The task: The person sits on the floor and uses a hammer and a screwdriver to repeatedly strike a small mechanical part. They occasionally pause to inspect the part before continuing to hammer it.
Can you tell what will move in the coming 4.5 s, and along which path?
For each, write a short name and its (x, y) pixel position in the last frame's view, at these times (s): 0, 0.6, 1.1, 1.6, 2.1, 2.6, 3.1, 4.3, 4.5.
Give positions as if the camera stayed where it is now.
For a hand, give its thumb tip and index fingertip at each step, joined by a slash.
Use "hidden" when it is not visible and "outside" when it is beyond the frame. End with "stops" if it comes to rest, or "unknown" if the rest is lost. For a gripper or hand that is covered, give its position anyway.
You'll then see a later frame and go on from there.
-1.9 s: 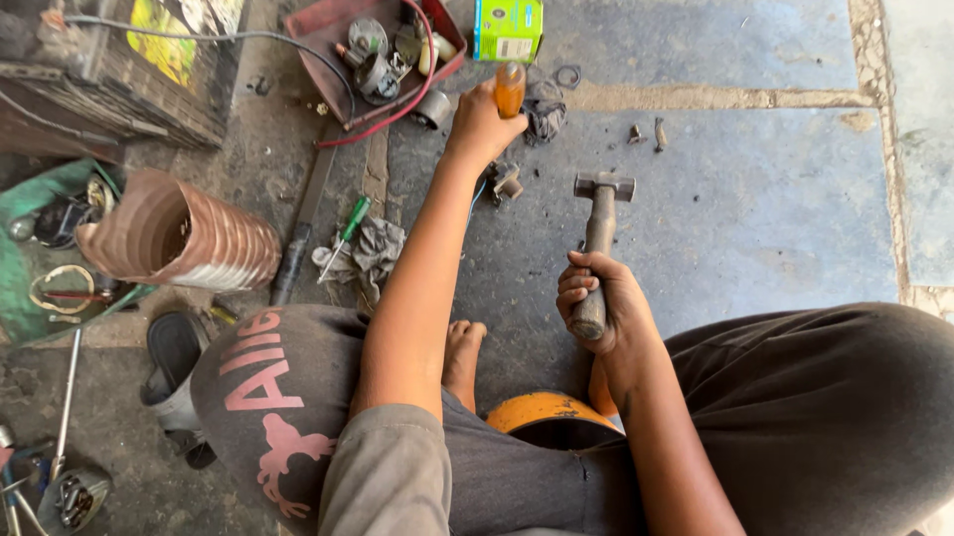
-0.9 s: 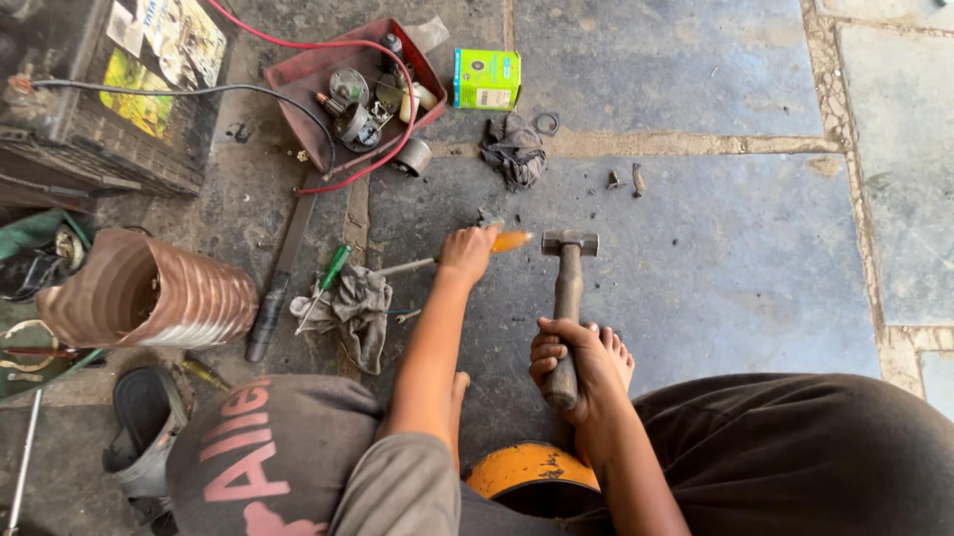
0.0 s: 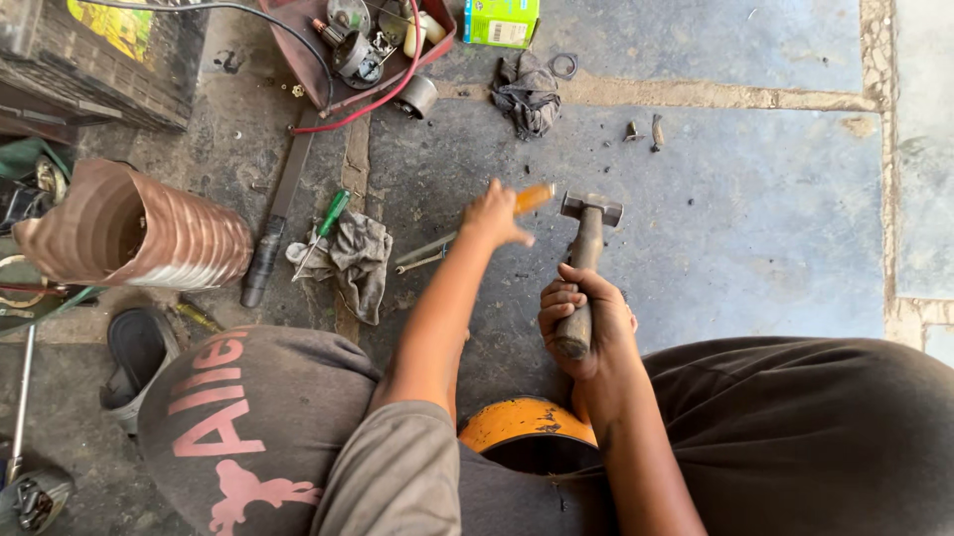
wooden-handled hammer: (586, 256) (594, 264) (584, 264) (593, 255) (618, 245) (599, 241) stops
orange-handled screwdriver: (514, 207) (506, 178) (489, 204) (525, 130) (513, 101) (503, 109) (508, 109) (525, 106) (526, 104)
small metal part with blue wire: hidden hidden (496, 184) (519, 204) stops
left hand: (525, 245)/(505, 201) (488, 185)/(495, 171) (498, 216)/(481, 202) (548, 129)/(530, 122) (543, 107)/(510, 80) (537, 111)/(493, 89) (543, 112)/(502, 93) (548, 105)/(522, 80) (549, 112)/(520, 83)
right hand: (569, 268)/(577, 282) (576, 282)/(585, 294) (566, 282)/(575, 295) (571, 267)/(582, 283) (599, 242)/(607, 255) (583, 242)/(590, 257) (585, 243)/(593, 258) (582, 244)/(590, 257) (577, 245)/(585, 258)

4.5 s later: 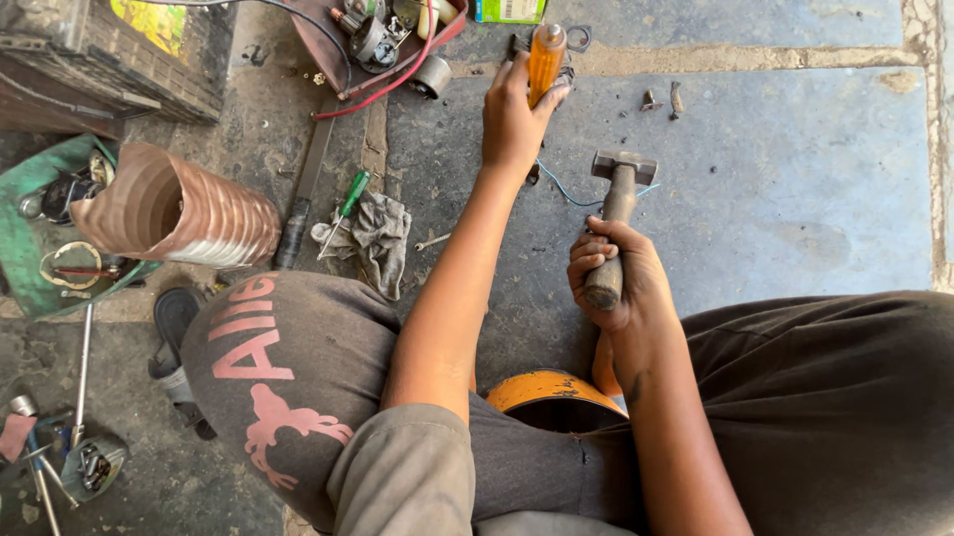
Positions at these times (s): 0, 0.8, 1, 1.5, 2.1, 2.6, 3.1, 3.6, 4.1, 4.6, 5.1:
wooden-handled hammer: (617, 210) (615, 145) (640, 155) (637, 177) (630, 180) (646, 176) (636, 180) (616, 194) (633, 161) (636, 200) (689, 171)
orange-handled screwdriver: (541, 82) (546, 88) (544, 85) (557, 86) (540, 90) (537, 90) (547, 98) (562, 116) (554, 113) (540, 109) (547, 130)
left hand: (565, 89)/(534, 61) (569, 95)/(549, 90) (568, 93)/(548, 71) (569, 99)/(552, 86) (560, 101)/(539, 88) (561, 97)/(541, 82) (569, 111)/(544, 82) (573, 128)/(556, 107) (565, 128)/(548, 110) (557, 133)/(540, 126) (557, 138)/(540, 120)
right hand: (595, 220)/(604, 232) (582, 251)/(603, 247) (610, 249)/(629, 242) (632, 276)/(648, 286) (604, 277)/(611, 278) (616, 274)/(630, 279) (604, 264)/(619, 267) (598, 262)/(623, 256) (599, 252)/(620, 251) (632, 279)/(647, 273) (626, 266)/(643, 275)

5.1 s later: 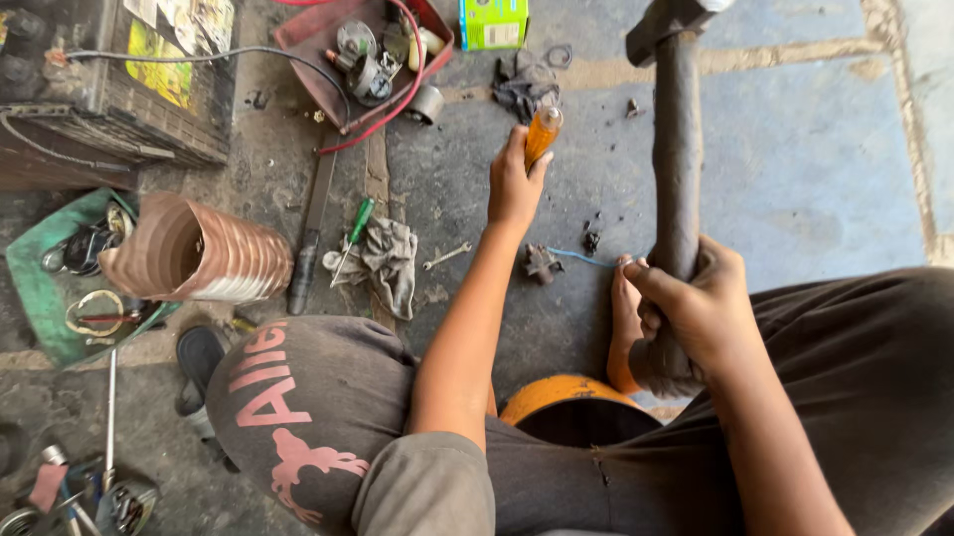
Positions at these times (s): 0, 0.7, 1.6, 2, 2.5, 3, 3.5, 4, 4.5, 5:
wooden-handled hammer: (677, 171) (790, 233) (757, 226) (719, 230) (704, 231) (702, 227) (694, 227) (638, 208) (601, 215) (663, 179)
orange-handled screwdriver: (538, 144) (546, 263) (507, 112) (497, 129) (494, 125) (502, 121) (503, 121) (531, 124) (529, 107) (506, 143)
small metal part with blue wire: (540, 264) (547, 270) (526, 176) stops
left hand: (548, 151)/(530, 135) (537, 278)/(539, 254) (534, 128)/(512, 110) (521, 135)/(502, 142) (514, 131)/(499, 134) (515, 131)/(503, 132) (518, 133)/(504, 136) (544, 131)/(534, 129) (553, 135)/(544, 139) (524, 141)/(514, 151)
right hand: (627, 266)/(644, 273) (723, 375)/(737, 359) (771, 308)/(757, 314) (727, 304)/(721, 304) (713, 295)/(703, 297) (710, 297)/(705, 299) (701, 301)/(714, 314) (606, 308)/(621, 306) (590, 296)/(604, 287) (617, 277)/(626, 277)

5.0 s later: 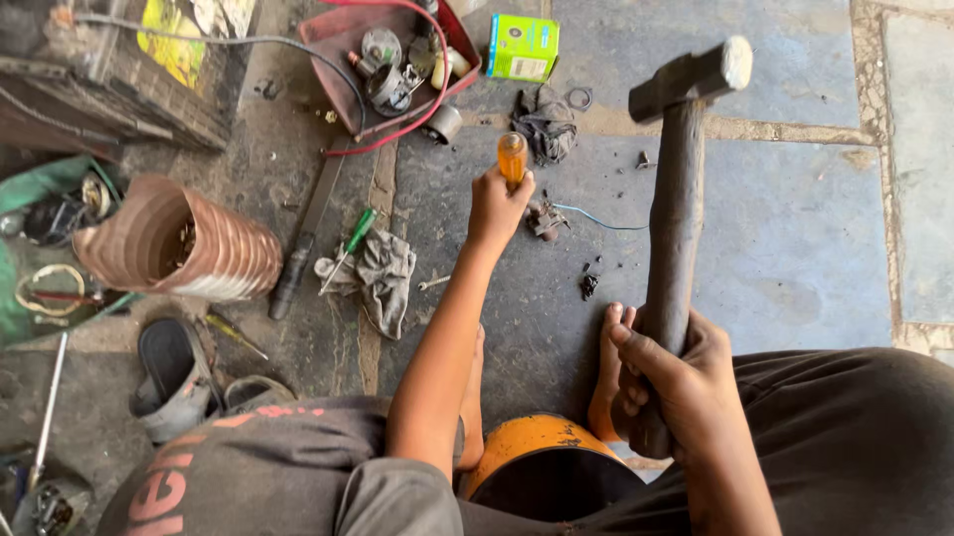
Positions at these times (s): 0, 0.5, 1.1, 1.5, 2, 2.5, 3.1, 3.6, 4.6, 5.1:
wooden-handled hammer: (675, 238) (714, 251) (639, 331) (595, 367) (609, 291) (690, 193) (720, 256) (775, 249) (832, 85) (723, 183)
orange-handled screwdriver: (513, 170) (554, 178) (526, 233) (501, 213) outside (494, 101) (498, 132) (497, 138) (546, 145) (469, 129)
small metal part with blue wire: (546, 220) (557, 221) (522, 206) (498, 191) (507, 195) stops
left hand: (531, 171)/(520, 179) (573, 184)/(557, 185) (513, 222)/(510, 226) (488, 204)/(492, 206) (548, 24)/(519, 4) (520, 118)/(498, 115) (520, 141)/(498, 140) (519, 145)/(500, 139) (552, 154)/(538, 147) (505, 134)/(490, 139)
right hand: (618, 327)/(626, 327) (673, 338)/(682, 355) (646, 386)/(628, 386) (602, 375)/(583, 383) (620, 318)/(592, 309) (606, 303)/(616, 300) (645, 314)/(661, 303) (672, 326)/(697, 311) (673, 237)/(709, 246) (625, 292)/(647, 302)

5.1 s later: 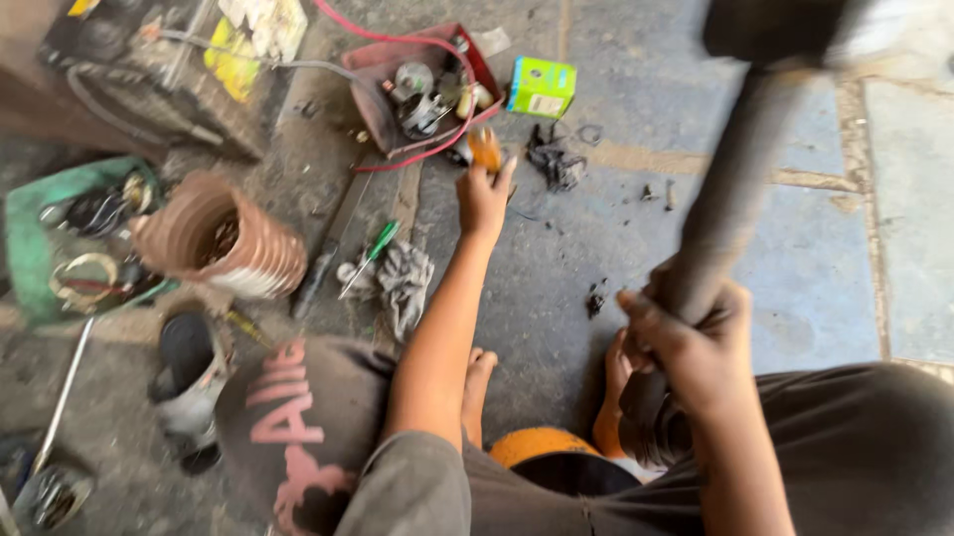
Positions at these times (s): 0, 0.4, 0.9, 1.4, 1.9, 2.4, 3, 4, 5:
wooden-handled hammer: (723, 208) (648, 226) (638, 240) (617, 276) (611, 286) (593, 254) (618, 282) (598, 280) (594, 257)
orange-handled screwdriver: (486, 158) (501, 153) (514, 155) (511, 199) (476, 200) (516, 94) (523, 219) (497, 217) (503, 159)
small metal part with blue wire: (525, 213) (525, 213) (525, 213) (533, 218) (520, 208) (520, 208) (518, 228) (503, 236) (522, 211)
left hand: (519, 164)/(504, 168) (520, 159)/(504, 153) (522, 171)/(511, 173) (524, 223)/(499, 218) (495, 197)/(476, 214) (530, 98)/(515, 76) (521, 251)/(510, 215) (489, 236)/(481, 219) (531, 167)/(506, 148)
right hand: (632, 306)/(653, 315) (602, 285)/(619, 285) (601, 281)/(613, 286) (582, 305)/(591, 310) (579, 305)/(589, 312) (562, 277)/(570, 282) (584, 298)/(591, 305) (570, 293)/(575, 303) (569, 263)/(572, 269)

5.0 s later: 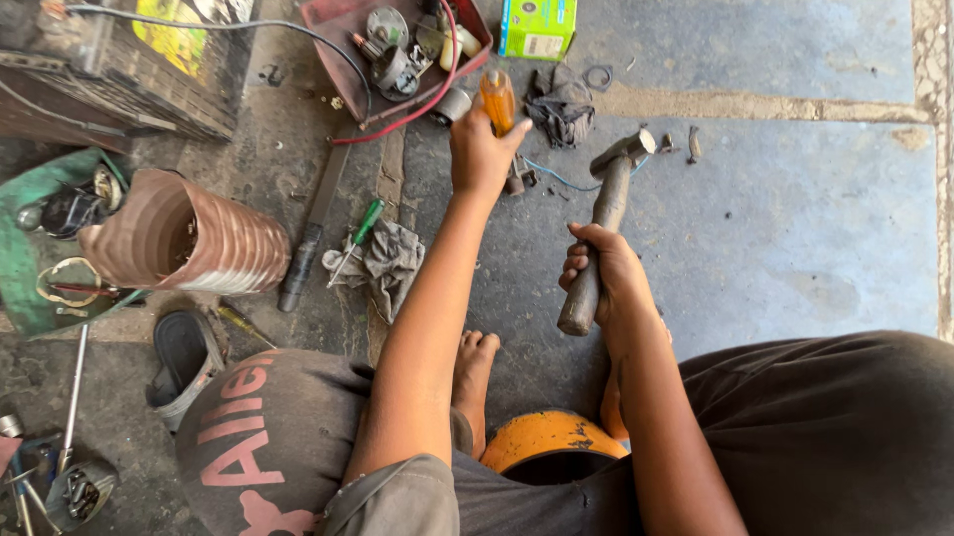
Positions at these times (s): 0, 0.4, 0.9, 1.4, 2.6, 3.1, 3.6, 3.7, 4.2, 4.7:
wooden-handled hammer: (605, 220) (597, 219) (593, 221) (600, 221) (603, 221) outside (658, 245) (700, 193) (675, 192) (669, 193)
orange-handled screwdriver: (499, 113) (503, 102) (494, 102) (506, 105) (534, 102) (534, 105) (490, 107) (483, 91) (502, 105) (517, 109)
left hand: (532, 120)/(502, 99) (534, 110)/(505, 107) (527, 107)/(497, 104) (535, 103)/(505, 99) (551, 116)/(525, 97) (556, 119)/(529, 110) (516, 105)/(494, 112) (520, 92)/(496, 101) (532, 115)/(507, 109) (537, 118)/(517, 113)
right hand: (577, 228)/(582, 234) (568, 231)/(569, 235) (565, 235)/(565, 238) (573, 239)/(575, 240) (568, 269)/(581, 281) (755, 206)/(772, 214) (635, 313)/(639, 325) (659, 296)/(664, 303) (636, 287)/(652, 292) (629, 296)/(643, 299)

